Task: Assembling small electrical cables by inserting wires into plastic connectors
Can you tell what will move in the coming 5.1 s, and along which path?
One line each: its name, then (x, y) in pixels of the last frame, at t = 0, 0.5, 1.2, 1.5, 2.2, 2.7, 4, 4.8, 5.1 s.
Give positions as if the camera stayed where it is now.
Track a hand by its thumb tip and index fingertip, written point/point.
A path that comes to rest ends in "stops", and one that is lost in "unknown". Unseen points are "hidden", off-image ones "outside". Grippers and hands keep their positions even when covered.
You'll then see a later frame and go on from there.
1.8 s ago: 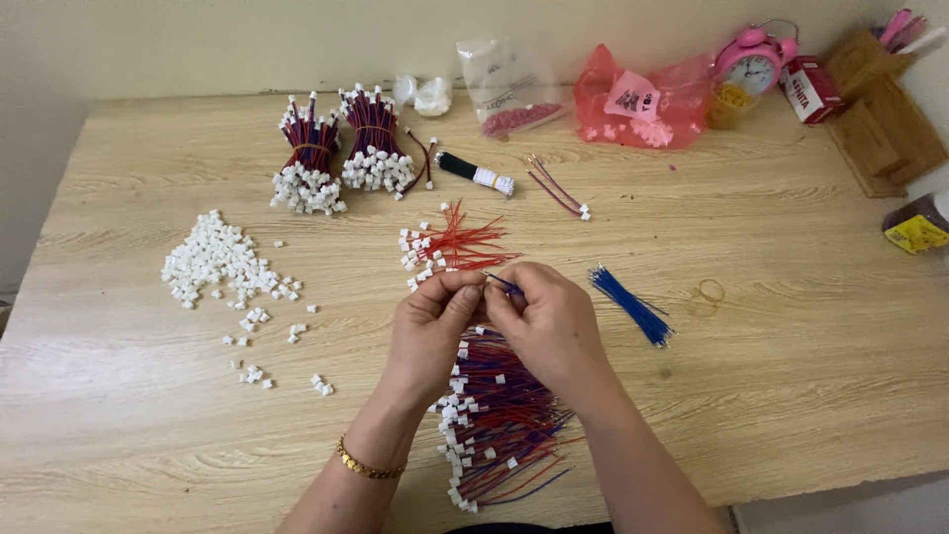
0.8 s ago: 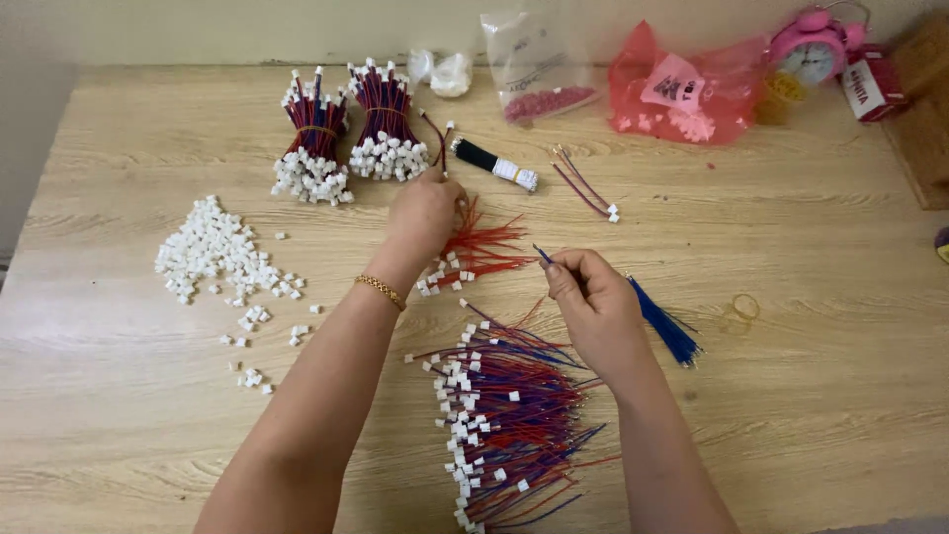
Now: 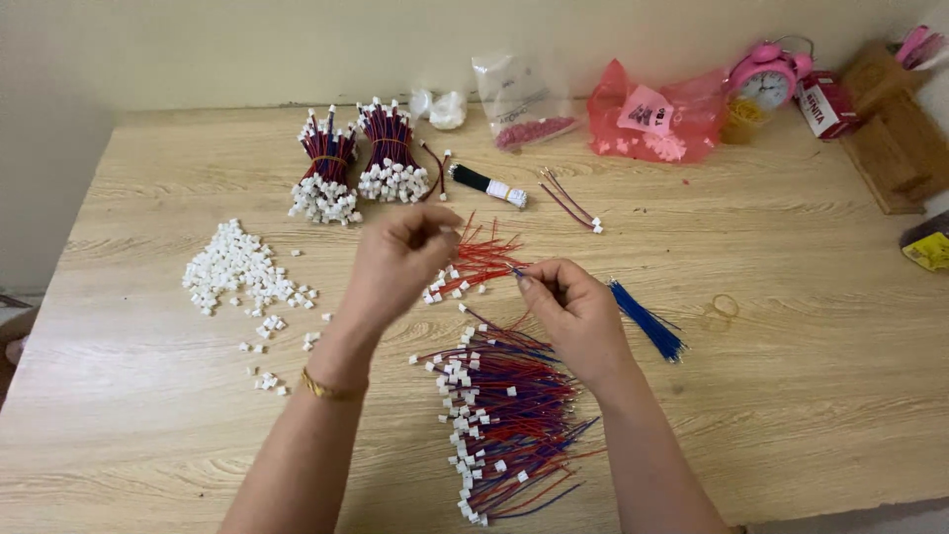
small bunch of blue wires: (522, 276) (524, 294) (548, 294) (540, 296) (537, 306) (511, 321) (520, 283) (531, 302) (533, 301)
red wire with white connector: (472, 240) (535, 278) (515, 284) (508, 290) (507, 301) (491, 318) hidden hidden hidden
red wire with white connector: hidden hidden hidden hidden hidden hidden (470, 267) (497, 293) (500, 294)
left hand: (455, 247)/(465, 228) (505, 285)/(510, 279) (490, 281)/(505, 271) (487, 286)/(499, 276) (491, 297)/(500, 285) (478, 318)/(485, 310) (452, 273)/(454, 258) (475, 290)/(486, 276) (480, 292)/(491, 279)
right hand: (527, 286)/(523, 280) (517, 297)/(518, 288) (530, 289)/(528, 292) (519, 293)/(522, 294) (505, 307)/(511, 308) (496, 321)/(502, 325) (519, 291)/(514, 283) (510, 300)/(514, 298) (513, 299)/(518, 298)

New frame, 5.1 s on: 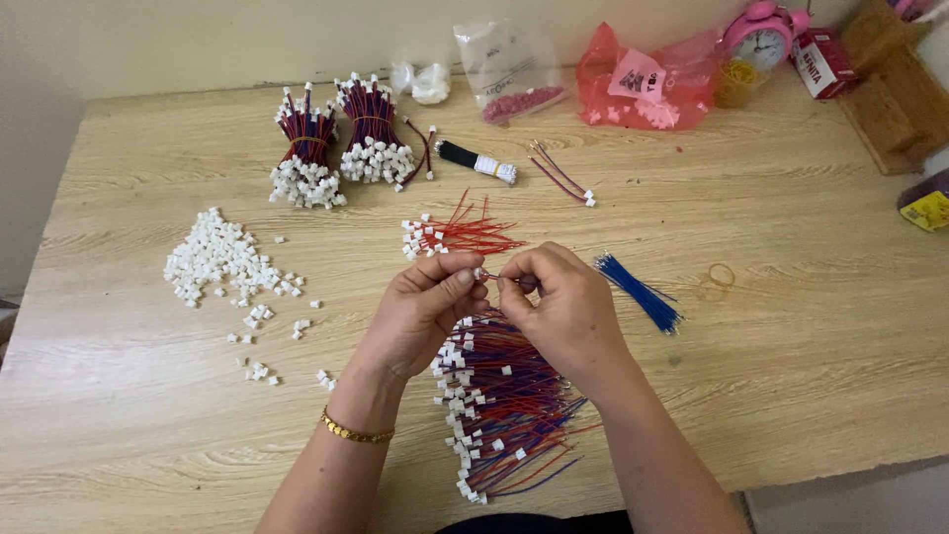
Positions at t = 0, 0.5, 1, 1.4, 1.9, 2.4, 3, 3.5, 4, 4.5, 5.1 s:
thick bunch of blue wires: hidden hidden hidden hidden hidden hidden (619, 271) (642, 242) (592, 248) (532, 278) (534, 284)
red wire with white connector: (489, 276) (491, 272) (492, 275) (488, 276) (485, 281) (494, 278) (506, 320) hidden hidden hidden hidden
red wire with white connector: hidden hidden hidden hidden hidden hidden hidden hidden (459, 232) (489, 269) (504, 279)
left hand: (469, 275)/(480, 260) (473, 270)/(482, 258) (478, 273)/(487, 261) (473, 273)/(481, 260) (475, 278)/(483, 265) (482, 281)/(488, 266) (476, 326)/(485, 314) (482, 280)/(470, 265) (451, 246)/(446, 246) (481, 283)/(482, 260) (483, 282)/(492, 281)
right hand: (503, 281)/(508, 280) (504, 276)/(505, 275) (501, 279)/(508, 282) (498, 279)/(502, 281) (493, 283)/(498, 285) (503, 279)/(504, 281) (621, 285)/(633, 282) (648, 252)/(653, 254) (591, 256)/(580, 260) (517, 279)/(511, 288) (514, 292)/(512, 289)

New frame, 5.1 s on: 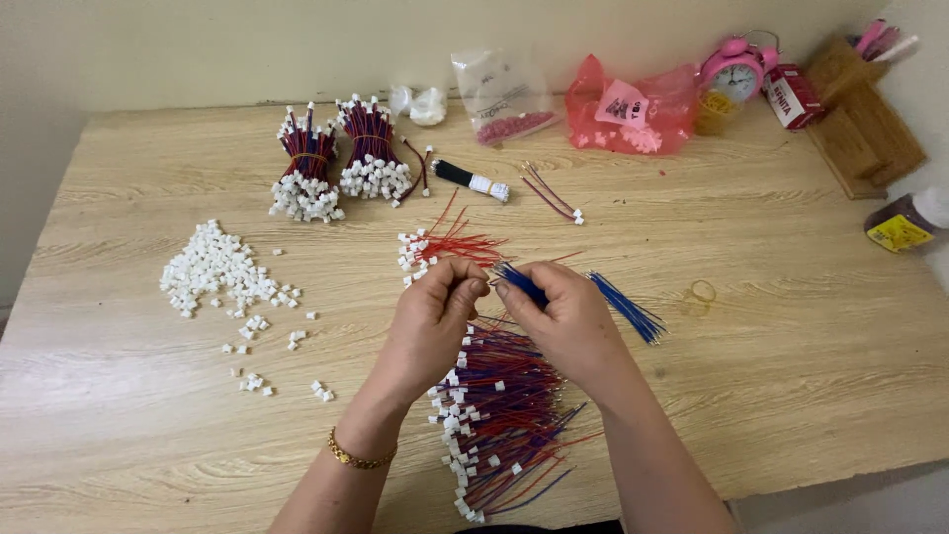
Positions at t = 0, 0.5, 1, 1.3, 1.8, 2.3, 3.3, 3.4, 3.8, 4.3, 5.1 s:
thick bunch of blue wires: (523, 283) (522, 277) (515, 280) (515, 283) (509, 278) (500, 291) (527, 263) (521, 264) (518, 276) (523, 284) (513, 283)
red wire with white connector: (495, 280) (491, 285) (487, 288) (488, 289) (487, 290) (480, 294) hidden hidden hidden hidden hidden
red wire with white connector: hidden hidden hidden hidden hidden hidden (436, 231) (435, 218) (479, 269) (488, 285) (483, 285)
left hand: (476, 283)/(484, 283) (473, 268)/(483, 274) (466, 274)/(474, 264) (469, 275)/(476, 263) (470, 277)/(473, 266) (471, 287)/(475, 278) (421, 242)/(416, 235) (412, 230)/(407, 222) (473, 276)/(473, 260) (472, 282)/(477, 274) (465, 287)/(473, 267)
right hand: (505, 290)/(503, 288) (503, 281)/(508, 280) (495, 286)/(502, 284) (494, 289)/(503, 288) (498, 286)/(508, 284) (482, 299)/(493, 303) (511, 260)/(509, 278) (506, 264)/(506, 281) (498, 275)/(492, 284) (497, 287)/(497, 286) (491, 286)/(497, 284)

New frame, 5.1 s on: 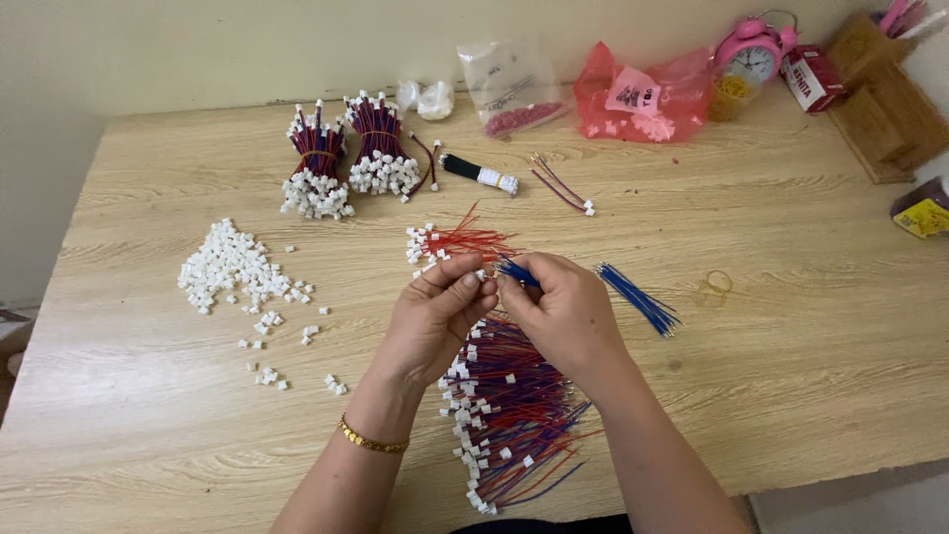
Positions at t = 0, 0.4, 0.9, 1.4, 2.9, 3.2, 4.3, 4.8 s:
thick bunch of blue wires: (520, 274) (511, 280) (577, 243) (548, 261) (524, 270) (517, 271) (515, 272) (502, 296)
red wire with white connector: (491, 277) (488, 283) (489, 312) hidden hidden hidden hidden hidden
red wire with white connector: hidden hidden hidden (450, 268) (486, 270) (487, 278) (488, 281) (486, 303)
left hand: (473, 279)/(481, 260) (479, 281)/(486, 266) (453, 312)/(457, 301) (438, 290)/(429, 276) (476, 275)/(478, 255) (467, 274)/(478, 264) (475, 284)/(483, 273) (481, 307)/(485, 299)
right hand: (498, 277)/(504, 276) (492, 285)/(498, 281) (555, 242)/(541, 253) (528, 257)/(528, 267) (503, 275)/(505, 275) (498, 271)/(502, 270) (499, 280)/(509, 285) (493, 302)/(505, 308)

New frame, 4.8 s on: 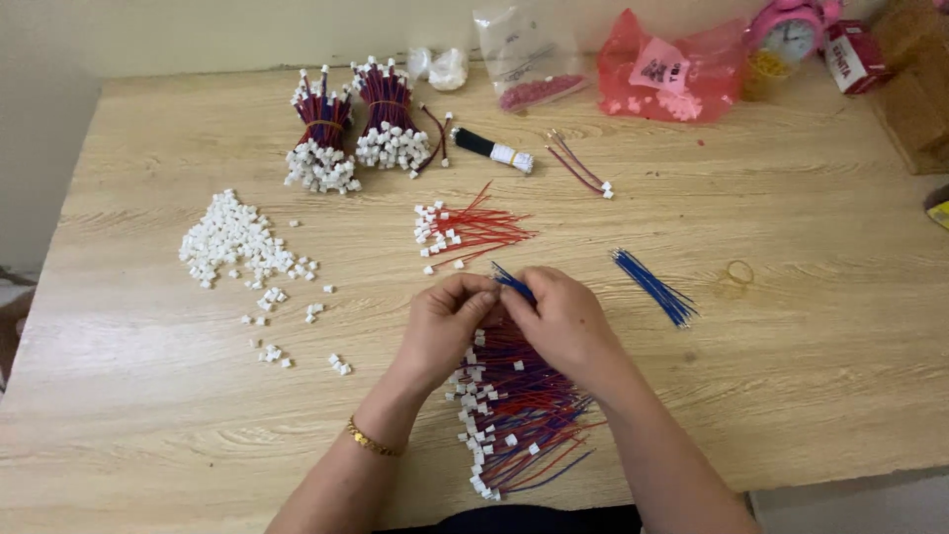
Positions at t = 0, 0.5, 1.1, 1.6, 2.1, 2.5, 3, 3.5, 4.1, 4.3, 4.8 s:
thick bunch of blue wires: (516, 286) (576, 229) (543, 255) (561, 267) (557, 265) (552, 262) (541, 268) (610, 229) (568, 248) (562, 249) (551, 252)
red wire with white connector: hidden (434, 231) (468, 234) (523, 265) (519, 268) (517, 268) (513, 269) (510, 299) hidden hidden hidden
red wire with white connector: hidden hidden hidden hidden hidden hidden hidden hidden (483, 219) (487, 217) (512, 259)
left hand: (493, 295)/(496, 288) (429, 241)/(414, 231) (445, 242)/(446, 226) (521, 267)/(522, 257) (502, 265)/(513, 252) (501, 266)/(512, 252) (504, 269)/(512, 257) (476, 288)/(478, 280) (476, 227)/(473, 221) (477, 226)/(477, 217) (494, 258)/(502, 242)
right hand: (507, 293)/(518, 298) (567, 235)/(554, 246) (539, 258)/(532, 263) (535, 269)/(534, 263) (532, 271)/(536, 265) (527, 269)/(532, 266) (517, 273)/(522, 270) (589, 231)/(569, 240) (554, 251)/(550, 259) (539, 250)/(538, 253) (528, 252)/(529, 254)

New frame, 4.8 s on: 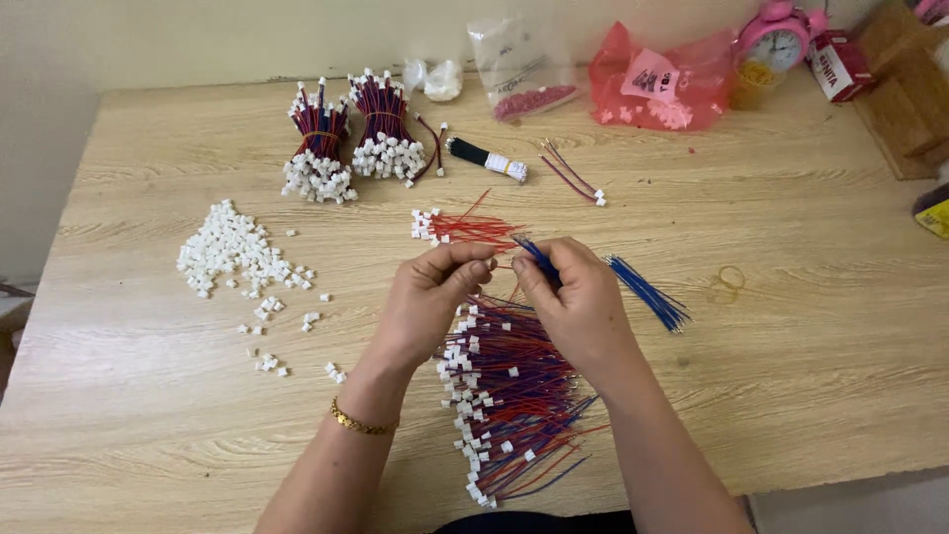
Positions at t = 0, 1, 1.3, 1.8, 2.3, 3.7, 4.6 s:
thick bunch of blue wires: (540, 260) (532, 271) (533, 269) (516, 277) (536, 265) stops
red wire with white connector: (501, 267) (502, 274) (506, 275) (496, 283) (497, 304) hidden hidden
left hand: (484, 266)/(493, 250) (486, 271)/(496, 258) (488, 271)/(498, 259) (487, 283)/(495, 270) (472, 307)/(478, 299) (486, 263)/(496, 254) (482, 265)/(496, 258)
right hand: (517, 260)/(518, 262) (513, 278)/(517, 279) (515, 275)/(520, 279) (502, 279)/(507, 281) (523, 269)/(517, 289) (517, 270)/(514, 273) (512, 275)/(518, 273)

